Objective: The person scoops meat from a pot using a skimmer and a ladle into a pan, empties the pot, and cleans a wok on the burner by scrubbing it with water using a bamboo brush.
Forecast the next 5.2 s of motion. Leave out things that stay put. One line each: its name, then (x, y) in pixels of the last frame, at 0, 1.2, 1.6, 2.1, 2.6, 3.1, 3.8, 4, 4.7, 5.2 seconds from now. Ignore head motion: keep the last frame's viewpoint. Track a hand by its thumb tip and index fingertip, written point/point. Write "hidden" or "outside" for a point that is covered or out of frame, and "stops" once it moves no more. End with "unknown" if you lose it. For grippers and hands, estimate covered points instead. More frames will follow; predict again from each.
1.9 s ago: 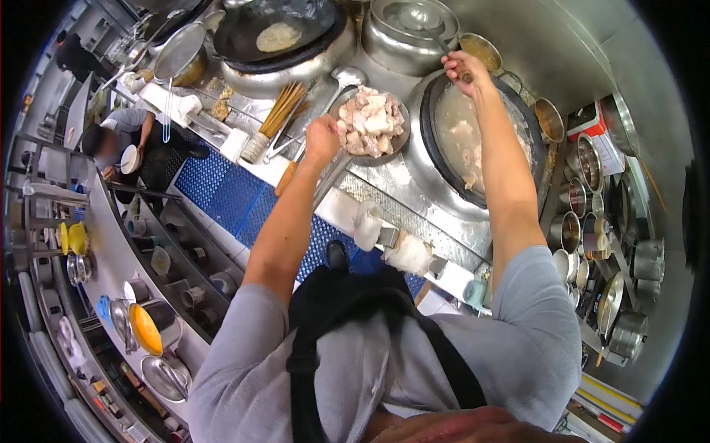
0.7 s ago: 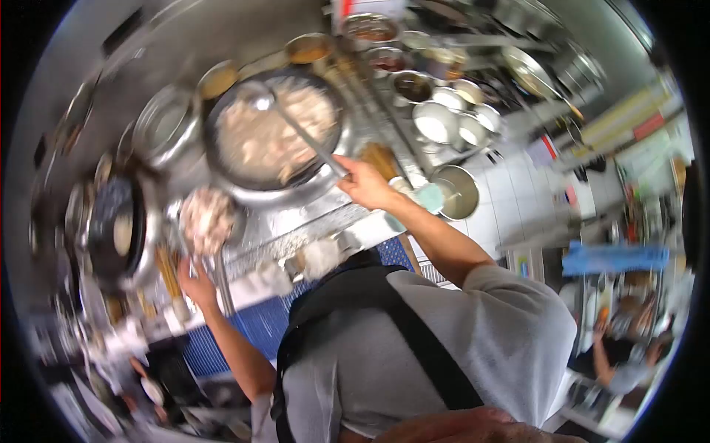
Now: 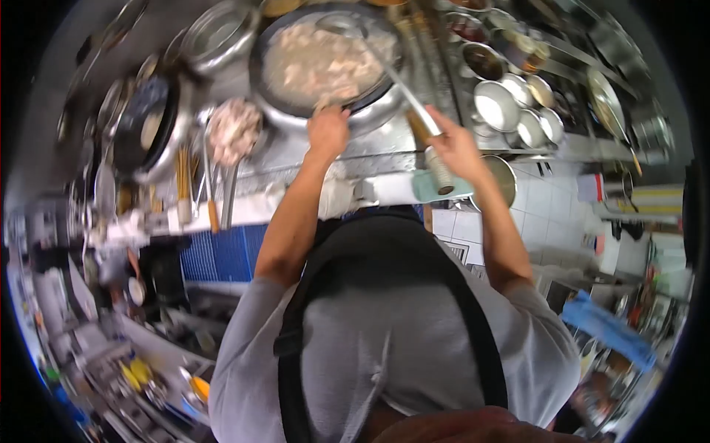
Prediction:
perforated steel skimmer: (233, 146) (233, 146) (233, 146) (232, 149) (204, 137) (230, 149) stops
long steel ladle with brown wooden handle: (388, 69) (379, 55) (341, 55) (350, 70) stops
batch of pale meat chunks: (234, 131) (234, 131) (234, 131) (233, 131) (205, 117) (231, 133) stops
left hand: (347, 113)/(338, 117) (346, 113)/(340, 115) (255, 158)/(241, 151) (237, 195)/(237, 198) (215, 190)/(212, 196) (241, 197)/(238, 203) (237, 194)/(242, 195) (236, 193)/(241, 195) (236, 194)/(242, 195) (225, 213)/(235, 214)
right hand: (434, 142)/(428, 110) (401, 107)/(402, 85) (374, 98)/(368, 75) (389, 196)/(387, 179) (411, 262)/(413, 257) (412, 281)/(412, 283) (410, 290)/(407, 293) (409, 292)/(408, 294) (408, 302)/(408, 302) (412, 304)/(415, 301)

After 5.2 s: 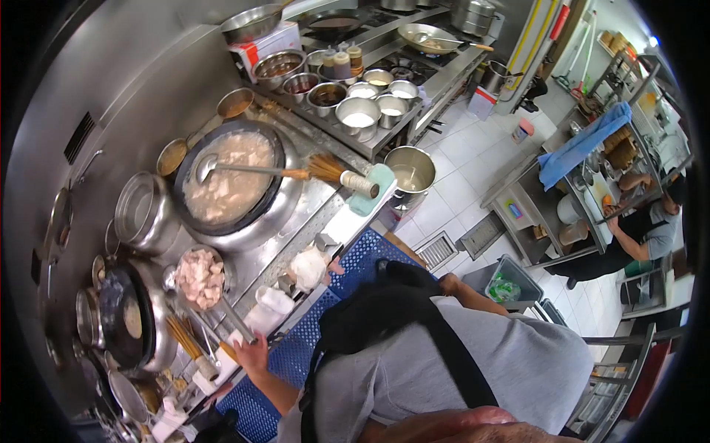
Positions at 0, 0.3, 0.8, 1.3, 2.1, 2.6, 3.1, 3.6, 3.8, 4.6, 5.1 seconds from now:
steel ladle with light wooden handle: (453, 41) (453, 41) (453, 41) (453, 41) (451, 39) (475, 32) (461, 30) (461, 36) (459, 39) (465, 43) (458, 41)
left hand: (237, 336)/(246, 331) (307, 332)/(313, 335) (372, 243)/(370, 247) (448, 149)/(447, 151) (447, 133)/(447, 139) (463, 199)/(463, 203) (434, 143)/(433, 145) (449, 191)/(447, 194) (437, 177)/(436, 180) (439, 174)/(437, 175) (436, 173)/(437, 172)
right hand: (440, 295)/(440, 292) (455, 279)/(455, 280) (484, 229)/(481, 229) (499, 175)/(495, 174) (479, 50)/(477, 40) (499, 36)/(491, 32) (476, 39)/(473, 38) (477, 47)/(474, 46) (476, 53)/(474, 49) (489, 57)/(483, 51) (473, 56)/(471, 53)

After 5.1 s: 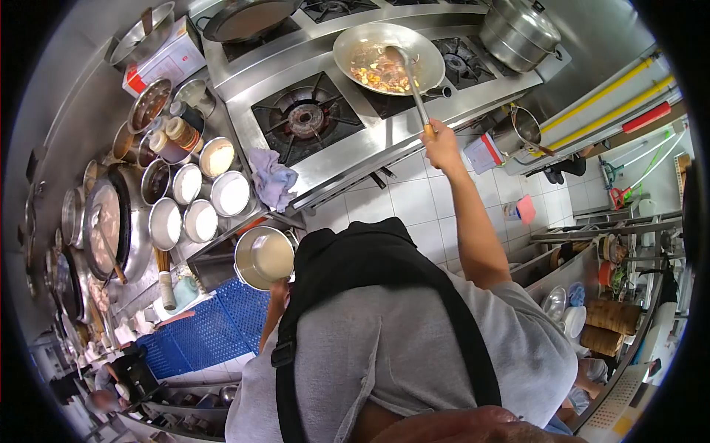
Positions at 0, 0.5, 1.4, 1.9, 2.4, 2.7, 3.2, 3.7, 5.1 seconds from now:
steel ladle with light wooden handle: (414, 90) (423, 78) (393, 88) (389, 96) (421, 73) (417, 87) (437, 80) (401, 95) (398, 91)
left hand: (289, 278)/(291, 277) (293, 282)/(293, 279) (292, 276)/(294, 271) (292, 288)/(292, 282) (290, 284)/(292, 280) (290, 285)/(292, 278) (293, 276)/(294, 272) (288, 291)/(288, 286) (286, 297)/(286, 293)
right hand: (422, 135)/(429, 122) (431, 124)/(439, 110) (413, 133)/(418, 119) (411, 143)/(416, 127) (428, 116)/(433, 102) (451, 133)/(447, 115) (453, 118)/(456, 105) (421, 134)/(426, 122) (420, 138)/(425, 121)

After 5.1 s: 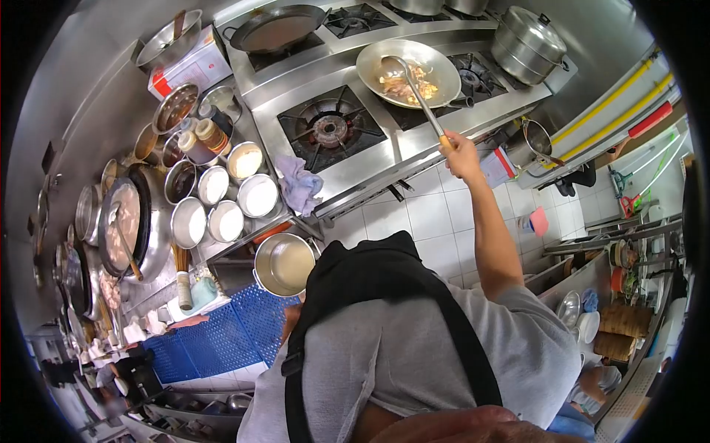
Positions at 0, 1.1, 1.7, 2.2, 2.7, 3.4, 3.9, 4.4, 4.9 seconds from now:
steel ladle with light wooden handle: (420, 102) (432, 105) (432, 97) (431, 97) (427, 101) (427, 117) stops
left hand: (305, 304)/(305, 300) (300, 311)/(301, 307) (303, 327)/(300, 322) (303, 350)/(300, 347) (300, 367)/(300, 365) (284, 386)/(287, 385) (238, 393)/(240, 389) (158, 366)/(163, 365) (121, 327)/(125, 327)
right hand: (441, 146)/(445, 131) (445, 148)/(452, 134) (440, 141)/(447, 128) (450, 137)/(453, 122) (450, 140)/(445, 124) (251, 388)/(241, 381) (221, 399)/(214, 394) (172, 374)/(168, 370) (192, 348)/(191, 341)

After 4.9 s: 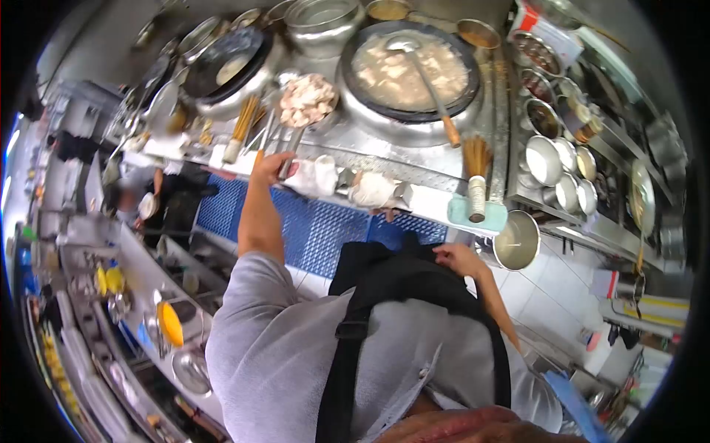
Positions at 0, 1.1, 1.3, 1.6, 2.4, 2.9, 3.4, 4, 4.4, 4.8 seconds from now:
perforated steel skimmer: (305, 111) (291, 97) (365, 102) (552, 195) (651, 206) (655, 180) (605, 133) (353, 50) (304, 65) (349, 41)
long steel ladle with brown wooden handle: (428, 87) (428, 87) (428, 87) (428, 87) (428, 87) (428, 87) (428, 87) (428, 87) (424, 78) (450, 84)
batch of pale meat chunks: (307, 100) (293, 82) (375, 86) (561, 184) (650, 198) (643, 194) (639, 199) stops
left hand: (294, 153)/(297, 157) (286, 160)/(281, 161) (337, 188)/(336, 189) (512, 272)/(514, 265) (643, 227)/(644, 225) (649, 204)/(646, 197) unknown
right hand: (439, 260)/(435, 250) (440, 336)/(439, 335) (440, 337)/(440, 336) (458, 342)/(456, 344) (484, 372)/(481, 369) (499, 376)/(496, 374) (495, 357)/(493, 355) (476, 299)/(474, 296) (443, 123)/(452, 104) (447, 135)/(458, 114)

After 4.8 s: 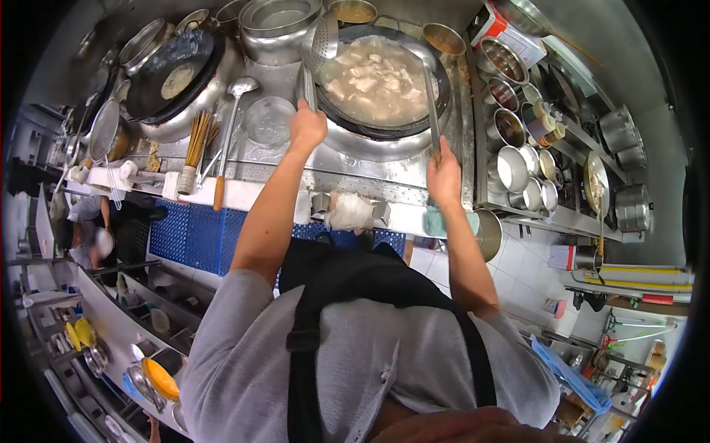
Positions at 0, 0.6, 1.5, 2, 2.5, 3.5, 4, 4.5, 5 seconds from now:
perforated steel skimmer: (318, 50) (366, 82) (368, 70) (372, 70) (297, 63) (256, 133) (253, 118) stops
long steel ladle with brown wooden handle: (430, 102) (408, 111) (406, 95) (443, 84) (382, 35) outside (286, 23) (301, 80) (288, 17)
batch of pale meat chunks: (375, 80) (388, 84) (373, 64) (375, 57) (298, 47) (254, 118) (250, 104) stops
left hand: (320, 115)/(306, 108) (367, 112)/(363, 114) (364, 102)/(360, 104) (366, 110)/(360, 114) (293, 138)/(291, 130) (260, 197)/(262, 184) (257, 165)/(258, 168) (249, 143)/(232, 139) (243, 172)/(225, 161)
right hand: (433, 159)/(443, 137) (413, 169)/(423, 146) (425, 154)/(429, 128) (439, 156)/(439, 153) (392, 81)/(391, 79) (319, 9)/(319, 3) (299, 27)/(299, 31) (326, 115)/(331, 100) (296, 26)/(298, 27)

